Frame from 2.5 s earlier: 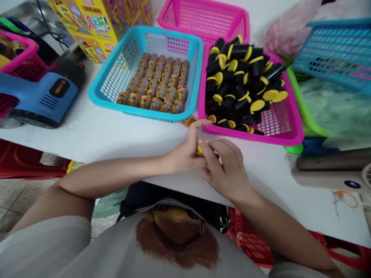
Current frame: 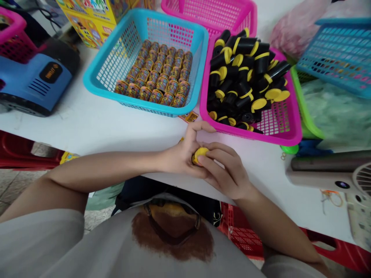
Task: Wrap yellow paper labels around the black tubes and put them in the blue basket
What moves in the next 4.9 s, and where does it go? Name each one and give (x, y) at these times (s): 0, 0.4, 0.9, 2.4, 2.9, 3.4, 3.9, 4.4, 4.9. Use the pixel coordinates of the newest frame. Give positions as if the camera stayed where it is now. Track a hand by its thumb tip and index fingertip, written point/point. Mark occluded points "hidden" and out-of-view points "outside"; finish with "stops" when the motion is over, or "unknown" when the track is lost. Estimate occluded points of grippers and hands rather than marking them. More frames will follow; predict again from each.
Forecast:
black tube with yellow cap and label: (200, 157) (201, 142) hidden hidden hidden hidden hidden hidden hidden
black tube with yellow cap: hidden hidden hidden (248, 131) (229, 136) (218, 141) (214, 139) (210, 142) (207, 148)
yellow paper label: hidden hidden (184, 144) (207, 143) (207, 143) (199, 142) (199, 140) (202, 144) hidden
left hand: (214, 179)/(215, 140) (212, 156)/(212, 136) (163, 83)/(151, 74) (211, 148)/(216, 116) (210, 151)/(216, 109) (215, 157)/(210, 116) (215, 155)/(201, 123) (226, 156)/(213, 130) (220, 163)/(211, 139)
right hand: (201, 169)/(192, 164) (198, 157)/(199, 147) (218, 108)/(223, 96) (253, 132)/(260, 117) (230, 137)/(233, 125) (221, 147)/(224, 130) (219, 147)/(223, 132) (206, 158)/(220, 132) (200, 159)/(195, 153)

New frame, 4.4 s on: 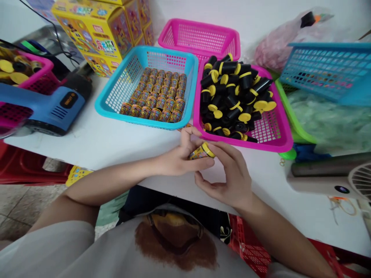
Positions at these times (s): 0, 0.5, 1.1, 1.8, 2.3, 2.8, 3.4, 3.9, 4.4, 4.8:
black tube with yellow cap: hidden hidden hidden hidden (219, 117) (235, 134) (236, 135) (227, 143) (219, 158) (209, 157)
yellow paper label: hidden hidden hidden hidden hidden hidden (196, 141) (192, 138) (196, 160) (197, 157)
small stack of yellow paper labels: (185, 127) (185, 127) (185, 127) (185, 127) (187, 143) (188, 155) stops
left hand: (216, 165)/(204, 142) (214, 172)/(204, 149) (209, 168)/(201, 149) (146, 101)/(144, 98) unknown
right hand: (201, 167)/(208, 144) (196, 168)/(189, 163) (198, 166)/(194, 162) (206, 127)/(201, 129) (213, 122)/(213, 116) (230, 136)/(230, 130) (230, 139)/(231, 130) (226, 147)/(231, 136) (223, 162)/(221, 149) (208, 164)/(211, 149)

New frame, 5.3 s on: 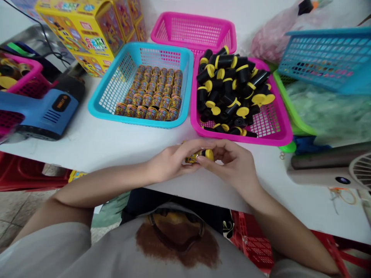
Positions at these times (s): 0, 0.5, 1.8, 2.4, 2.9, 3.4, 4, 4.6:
black tube with yellow cap: (202, 156) (198, 147) (140, 100) hidden hidden hidden hidden hidden
yellow paper label: (192, 158) (193, 150) hidden hidden hidden hidden hidden hidden
black tube with yellow cap: hidden hidden hidden hidden (257, 115) (264, 121) (230, 144) (206, 153)
yellow paper label: hidden hidden hidden hidden hidden (183, 149) (200, 150) (192, 152)
left hand: (200, 165)/(208, 146) (209, 159)/(191, 128) (157, 109)/(143, 92) (137, 97)/(130, 92) (182, 158)/(193, 154) (181, 157)/(180, 161) (197, 157)/(204, 144) (202, 161)/(214, 138)
right hand: (195, 159)/(204, 149) (196, 160)/(199, 144) (218, 119)/(217, 110) (202, 124)/(207, 123) (253, 113)/(250, 106) (260, 120)/(263, 109) (235, 146)/(233, 132) (204, 164)/(211, 147)

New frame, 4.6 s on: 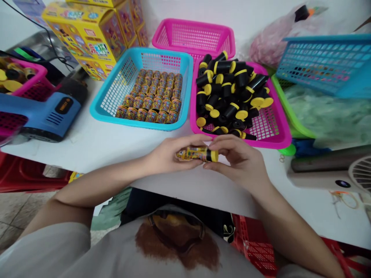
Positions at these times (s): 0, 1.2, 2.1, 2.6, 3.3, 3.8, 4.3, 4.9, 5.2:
black tube with yellow cap: (205, 155) (198, 157) (193, 160) (187, 168) (188, 137) hidden hidden hidden hidden
yellow paper label: (191, 154) (197, 161) hidden hidden hidden hidden hidden hidden hidden
black tube with yellow cap: hidden hidden hidden hidden hidden hidden (248, 114) (250, 120) (242, 130)
yellow paper label: hidden hidden hidden hidden hidden hidden hidden (186, 149) (198, 155)
left hand: (201, 163)/(213, 141) (213, 172)/(200, 150) unknown
right hand: (203, 166)/(210, 150) (195, 168)/(194, 151) (190, 173)/(190, 159) (190, 184)/(183, 177) (200, 153)/(211, 134) (221, 117)/(229, 105) (232, 119)/(248, 112) (238, 126)/(251, 113) (230, 137)/(241, 119)

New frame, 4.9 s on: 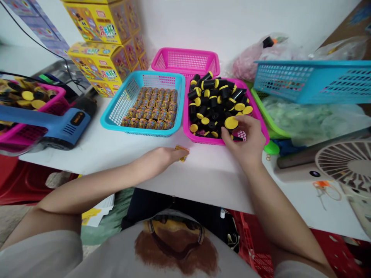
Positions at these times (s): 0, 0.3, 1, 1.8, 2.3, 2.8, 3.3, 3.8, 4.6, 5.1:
black tube with yellow cap: (231, 124) (223, 131) (204, 148) (193, 155) (192, 158) (192, 154) (186, 157) (184, 160) (173, 114) hidden
yellow paper label: (181, 151) (191, 154) (192, 155) (184, 155) (186, 158) (190, 156) hidden hidden hidden hidden
left hand: (176, 158)/(188, 156) (195, 156)/(198, 155) (188, 155)/(195, 129) (194, 163)/(197, 127) (194, 166)/(196, 127) (202, 163)/(188, 139) unknown
right hand: (222, 130)/(232, 119) (215, 138)/(222, 123) (204, 150)/(210, 142) (192, 164)/(199, 150) (200, 159)/(191, 152) (191, 163)/(191, 146) (187, 168)/(180, 161) (187, 171)/(180, 166) (204, 129)/(205, 115) (203, 126)/(206, 122)

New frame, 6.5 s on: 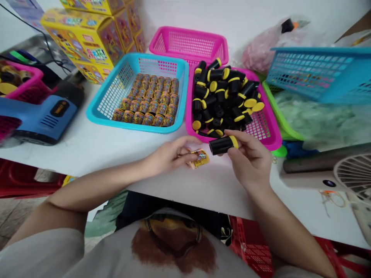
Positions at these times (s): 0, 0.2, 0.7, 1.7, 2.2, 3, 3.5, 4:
black tube with yellow cap: (223, 144) (219, 148) (202, 158) (189, 163) (185, 163) (178, 117) hidden hidden
yellow paper label: (198, 157) (197, 157) (189, 158) hidden hidden hidden hidden hidden
left hand: (201, 159)/(201, 145) (196, 161)/(200, 135) (199, 170)/(194, 125) (207, 179)/(201, 150) (203, 174)/(190, 149) (186, 127)/(178, 115) (160, 98)/(157, 95) (179, 157)/(186, 156)
right hand: (225, 147)/(225, 132) (225, 149)/(220, 135) (206, 165)/(204, 148) (188, 173)/(187, 158) (187, 173)/(175, 172) (210, 126)/(211, 113) (203, 122)/(203, 110) (230, 128)/(236, 118)

